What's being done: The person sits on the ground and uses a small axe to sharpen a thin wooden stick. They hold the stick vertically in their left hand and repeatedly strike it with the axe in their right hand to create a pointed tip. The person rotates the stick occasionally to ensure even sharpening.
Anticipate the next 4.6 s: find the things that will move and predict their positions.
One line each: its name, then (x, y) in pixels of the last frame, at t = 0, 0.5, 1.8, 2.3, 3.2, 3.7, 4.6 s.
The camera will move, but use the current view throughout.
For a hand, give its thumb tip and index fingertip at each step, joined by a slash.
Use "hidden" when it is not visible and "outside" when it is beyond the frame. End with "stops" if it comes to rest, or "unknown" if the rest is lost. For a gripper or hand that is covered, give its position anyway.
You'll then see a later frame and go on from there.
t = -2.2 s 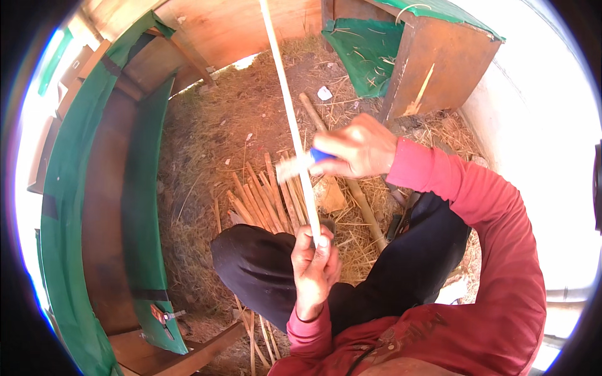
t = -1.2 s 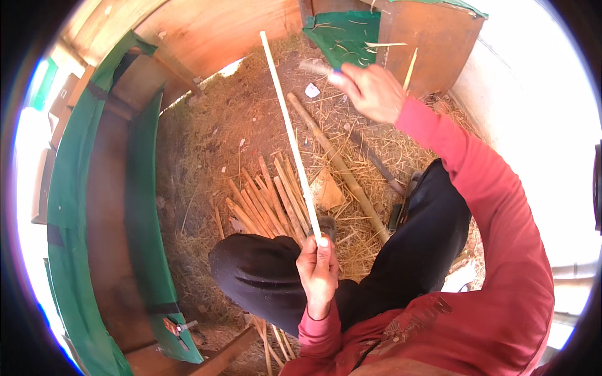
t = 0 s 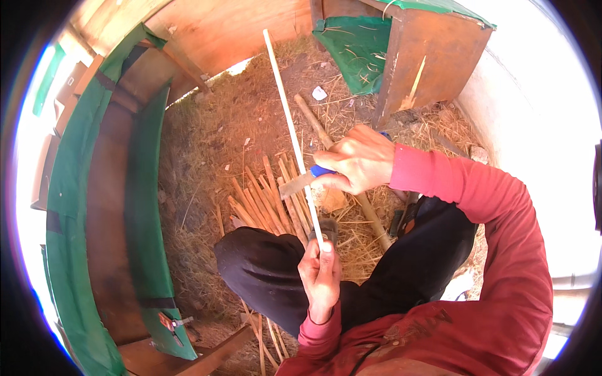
thin pale wooden stick: (295, 145) (293, 145) (307, 152) (279, 170) (249, 135) (267, 163) (266, 173)
blue-handled knife: (319, 171) (314, 154) (333, 85) (307, 195) (293, 191) (324, 82) (351, 34)
left hand: (325, 242)/(334, 251) (315, 244)/(335, 256) (314, 254)/(333, 281) (299, 254)/(317, 277) (274, 232)/(298, 250) (292, 245)/(315, 262) (285, 254)/(307, 276)
right hand: (322, 182)/(333, 165) (318, 161)/(335, 151) (326, 103)/(338, 105) (311, 206)/(322, 187) (297, 207)/(309, 185) (318, 87)/(331, 94) (331, 52)/(341, 60)

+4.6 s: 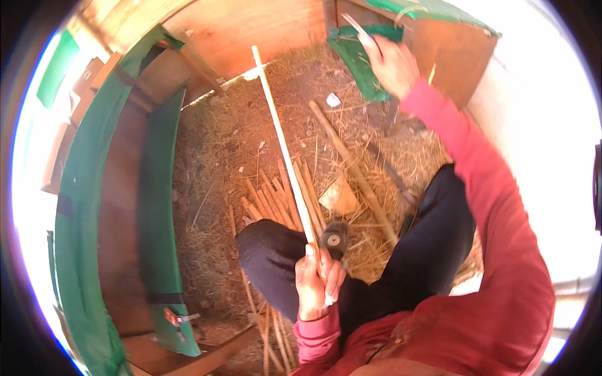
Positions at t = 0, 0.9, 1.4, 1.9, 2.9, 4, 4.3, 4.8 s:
thin pale wooden stick: (289, 164) (304, 143) (302, 151) (308, 155) (303, 164) (313, 151) (343, 144) (333, 143)
blue-handled knife: (371, 39) (347, 106) (323, 160) (338, 154) (334, 113) (349, 140) (367, 69) (357, 120)
left hand: (303, 243)/(323, 266) (328, 238)/(343, 262) (327, 234)/(341, 261) (331, 244)/(354, 248) (312, 253)/(341, 268) (333, 256)/(348, 278) (358, 261)/(366, 282) (357, 254)/(363, 274)
right hand: (352, 55)/(361, 63) (347, 115)/(358, 116) (326, 158)/(340, 145) (339, 167)/(354, 153) (334, 124)/(348, 121) (350, 151)/(361, 140) (359, 87)/(373, 91) (356, 131)/(372, 121)

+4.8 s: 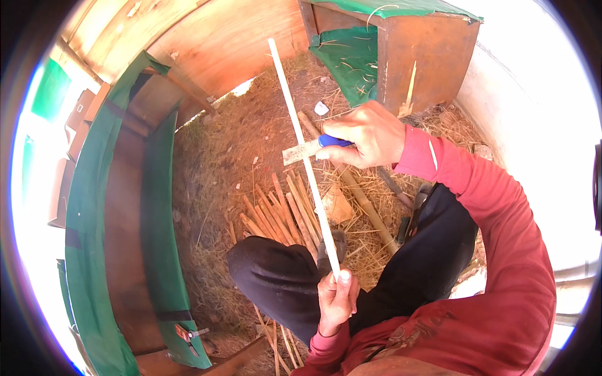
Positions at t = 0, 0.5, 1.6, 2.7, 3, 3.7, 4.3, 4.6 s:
thin pale wooden stick: (309, 164) (307, 165) (317, 171) (330, 180) (342, 184) (337, 181) (300, 185) (271, 149)
blue-handled knife: (325, 141) (347, 109) (330, 118) (362, 83) (361, 87) (364, 100) (332, 176) (327, 161)
left hand: (340, 270)/(350, 288) (337, 268)/(347, 286) (337, 281)/(346, 299) (346, 296)/(355, 311) (357, 285)/(354, 299) (350, 282)/(354, 301) (336, 273)/(347, 281) (302, 242)/(322, 245)
right hand: (324, 153)/(341, 139) (342, 120)/(356, 115) (331, 119)/(345, 109) (338, 104)/(343, 109) (333, 109)/(349, 108) (351, 103)/(359, 110) (323, 192)/(332, 175) (321, 181)/(329, 165)

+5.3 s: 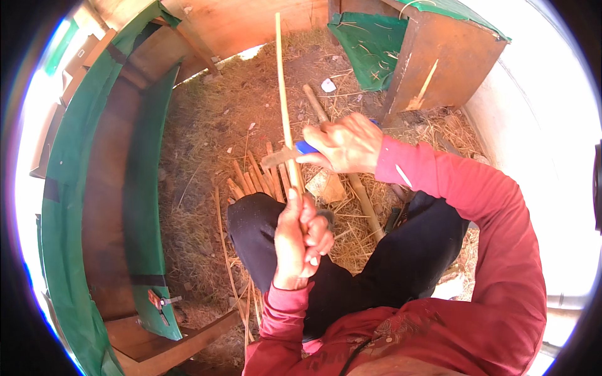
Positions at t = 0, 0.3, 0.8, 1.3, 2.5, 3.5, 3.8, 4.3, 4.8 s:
thin pale wooden stick: (287, 130) (267, 131) (283, 152) (240, 161) (299, 154) (275, 159) (278, 152) (280, 161) (290, 167)
blue-handled knife: (303, 148) (380, 32) (298, 177) (397, 19) (328, 168) (325, 105) (309, 185) (339, 98) (315, 182)
left hand: (287, 191)/(305, 220) (276, 202)/(291, 231) (279, 205)/(292, 239) (260, 222)/(280, 259) (298, 225)/(321, 247) (286, 239)/(307, 266) (297, 238)/(313, 265) (300, 237)/(328, 243) (299, 237)/(320, 250)
right hand: (307, 160)/(317, 136) (359, 47)/(373, 52) (301, 189)/(312, 169) (353, 63)/(364, 66) (330, 179)/(341, 160) (322, 121)/(339, 109) (312, 199)/(324, 177) (334, 110)/(352, 108) (318, 198)/(328, 174)

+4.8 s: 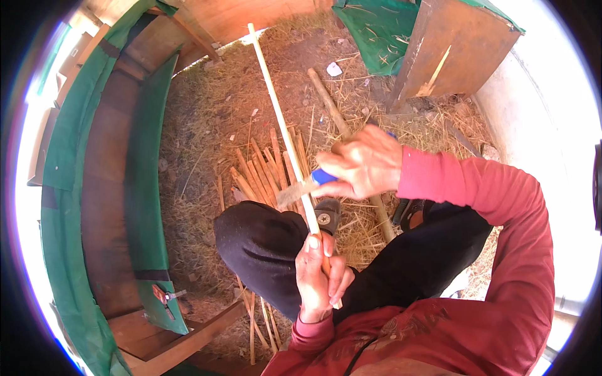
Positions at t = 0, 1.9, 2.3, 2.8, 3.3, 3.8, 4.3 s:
thin pale wooden stick: (293, 162) (307, 173) (315, 169) (325, 168) (319, 170) (287, 178) (316, 178)
blue-handled knife: (321, 177) (339, 146) (356, 63) (355, 73) (341, 126) (352, 129) (341, 149)
left hand: (305, 238)/(327, 252) (305, 247)/(321, 281) (313, 254)/(326, 289) (339, 269)/(341, 294) (343, 269)/(343, 291) (307, 249)/(326, 266) (323, 239)/(340, 266)
right hand: (324, 194)/(335, 168) (339, 162)/(360, 147) (350, 74)/(369, 81) (352, 85)/(367, 90) (344, 143)/(357, 128) (352, 147)/(369, 136) (339, 167)/(359, 150)

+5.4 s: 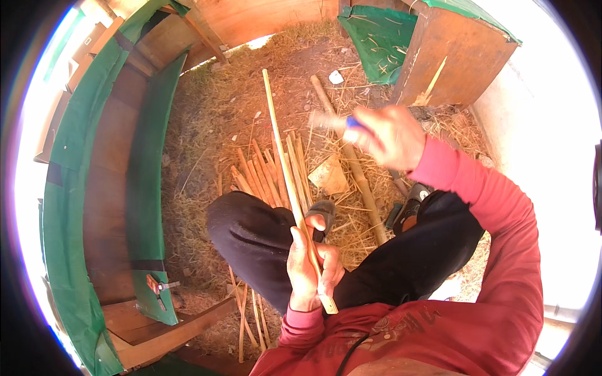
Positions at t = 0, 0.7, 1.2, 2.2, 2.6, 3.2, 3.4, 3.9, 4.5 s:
thin pale wooden stick: (291, 188) (296, 172) (307, 162) (309, 166) (302, 163) (293, 175) (294, 170) (295, 175) (302, 173)
blue-handled knife: (352, 122) (340, 175) (334, 164) (359, 109) (332, 198) (374, 74) (323, 201) (312, 160) (321, 201)
left hand: (284, 228)/(318, 235) (295, 229)/(325, 261) (312, 236)/(337, 270) (316, 248)/(344, 254) (294, 232)/(328, 265) (300, 228)/(331, 244) (287, 228)/(322, 238) (291, 221)/(306, 251) (297, 220)/(313, 255)
right hand: (346, 140)/(367, 132) (341, 192)/(346, 164) (336, 181)/(349, 157) (360, 122)/(371, 119) (341, 212)/(348, 191) (368, 89)/(384, 88) (331, 213)/(337, 191) (321, 158)/(333, 142) (329, 217)/(333, 193)

